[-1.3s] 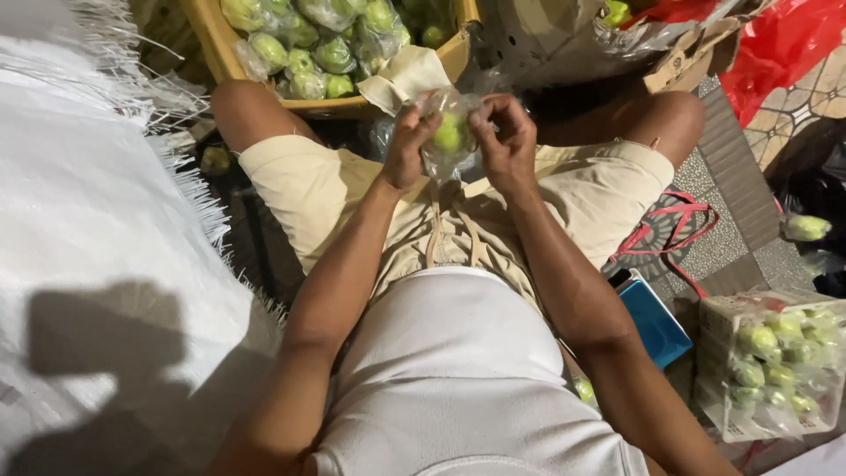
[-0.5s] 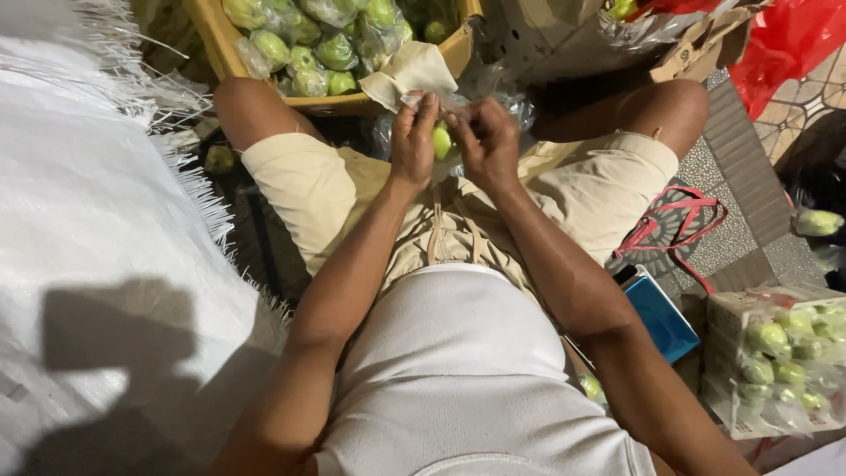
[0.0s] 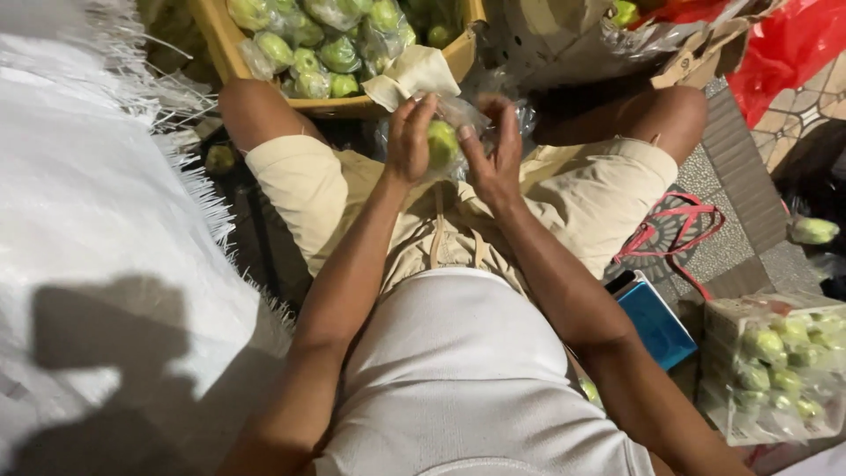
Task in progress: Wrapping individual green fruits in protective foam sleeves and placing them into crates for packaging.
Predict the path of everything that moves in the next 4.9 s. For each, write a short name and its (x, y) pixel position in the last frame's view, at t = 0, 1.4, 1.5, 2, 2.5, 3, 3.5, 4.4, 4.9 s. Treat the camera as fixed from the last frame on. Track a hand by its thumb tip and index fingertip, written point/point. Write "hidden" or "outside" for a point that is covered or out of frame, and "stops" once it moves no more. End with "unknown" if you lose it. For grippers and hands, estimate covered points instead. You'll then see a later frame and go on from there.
green guava: (442, 141) (440, 124) (447, 125) (443, 113) (429, 122) (434, 134) (434, 133) (389, 133) (375, 134)
clear plastic wrapper: (456, 116) (452, 101) (460, 103) (443, 109) (423, 109) (438, 111) (442, 106) (483, 133) hidden
left hand: (431, 102)/(447, 114) (418, 102)/(441, 91) (425, 108)/(447, 95) (431, 111)/(438, 112) (411, 112)/(413, 103) (409, 118)/(421, 112) (414, 109)/(409, 84) (375, 97)/(398, 103) (348, 113)/(368, 97)
right hand: (462, 132)/(473, 110) (465, 120)/(482, 109) (454, 121)/(470, 113) (454, 124)/(458, 121) (451, 140)/(454, 119) (463, 140)/(453, 123) (455, 137)/(442, 117) (514, 143)/(511, 115) (413, 106)/(413, 102)

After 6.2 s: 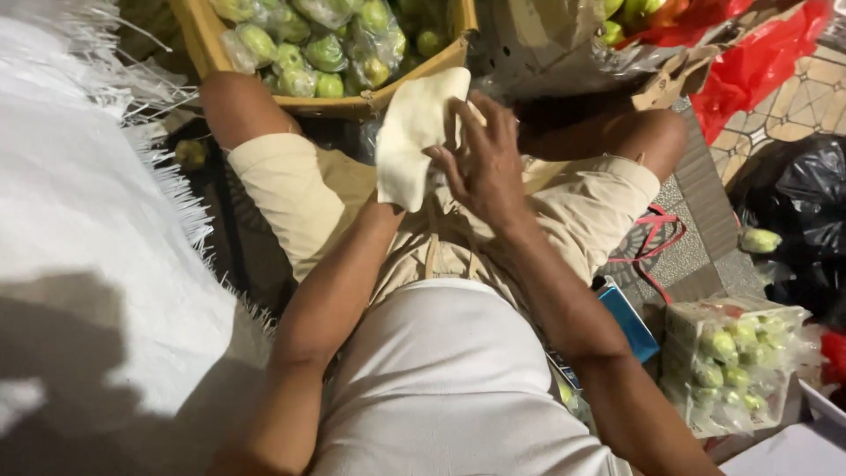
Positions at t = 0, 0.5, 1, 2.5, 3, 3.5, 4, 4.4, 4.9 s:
green guava: hidden (463, 117) (470, 136) hidden (457, 129) (478, 151) (483, 143) (460, 144) (464, 157)
cream wiping cloth: (418, 132) (470, 99) (467, 135) (460, 129) (471, 119) (459, 120) (498, 99) (532, 124) (439, 127)
left hand: (399, 107)/(437, 92) (448, 140)/(456, 81) (433, 137)/(426, 103) (437, 149)/(451, 130) (429, 138)/(442, 115) (436, 118)/(435, 153) (495, 161)/(474, 107) (433, 128)/(462, 104) (443, 153)/(459, 131)
right hand: (436, 150)/(454, 107) (473, 117)/(477, 85) (514, 110)/(484, 106) (501, 113)/(484, 94) (501, 110)/(479, 120) (512, 110)/(480, 107) (508, 112)/(495, 114) (593, 109)/(552, 90) (489, 119)/(482, 116)

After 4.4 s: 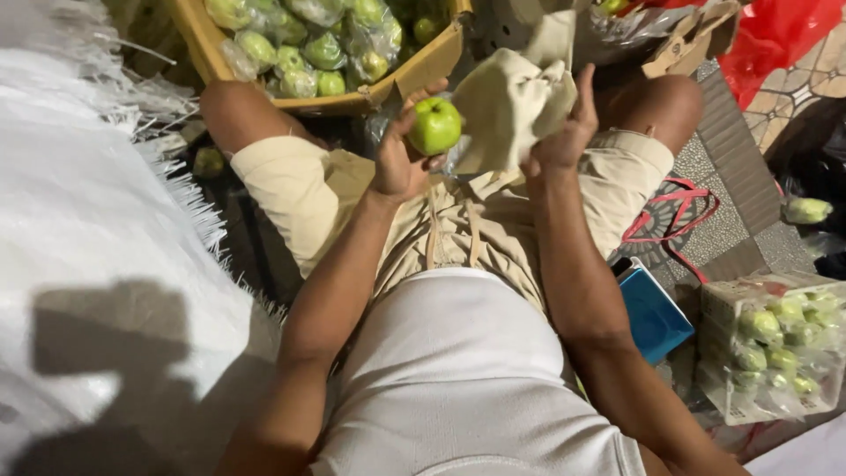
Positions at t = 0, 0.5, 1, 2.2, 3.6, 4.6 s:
green guava: (434, 126) (443, 139) (432, 137) outside outside outside
cream wiping cloth: (516, 99) (418, 111) (448, 118) hidden (396, 105) (419, 99)
left hand: (412, 113)/(444, 85) (427, 138)/(444, 113) (420, 145)/(435, 122) outside (376, 87)/(353, 69) (323, 133)/(310, 100)
right hand: (584, 77)/(539, 61) (473, 99)/(467, 96) (450, 108)/(453, 106) (449, 132)/(439, 132) (494, 106)/(487, 105) (688, 185)/(676, 187)

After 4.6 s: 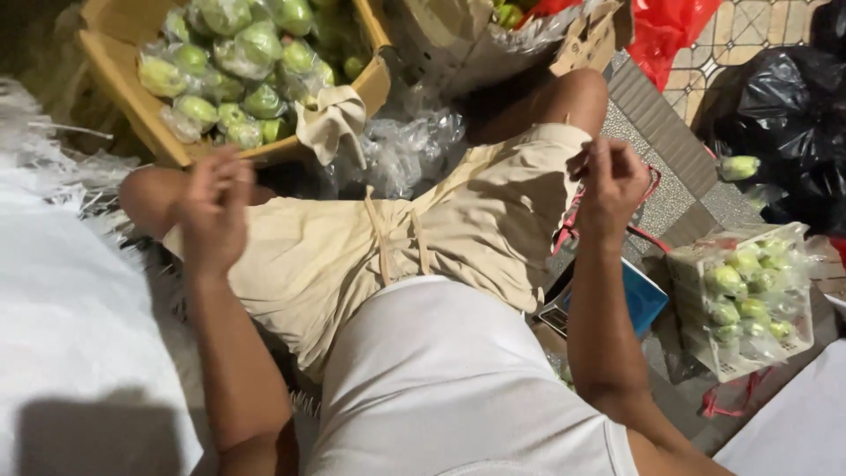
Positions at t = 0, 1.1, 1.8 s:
red plastic bag of guavas: (529, 11) outside outside
left hand: (247, 173)/(232, 147) outside outside
right hand: (596, 142)/(588, 147) outside outside

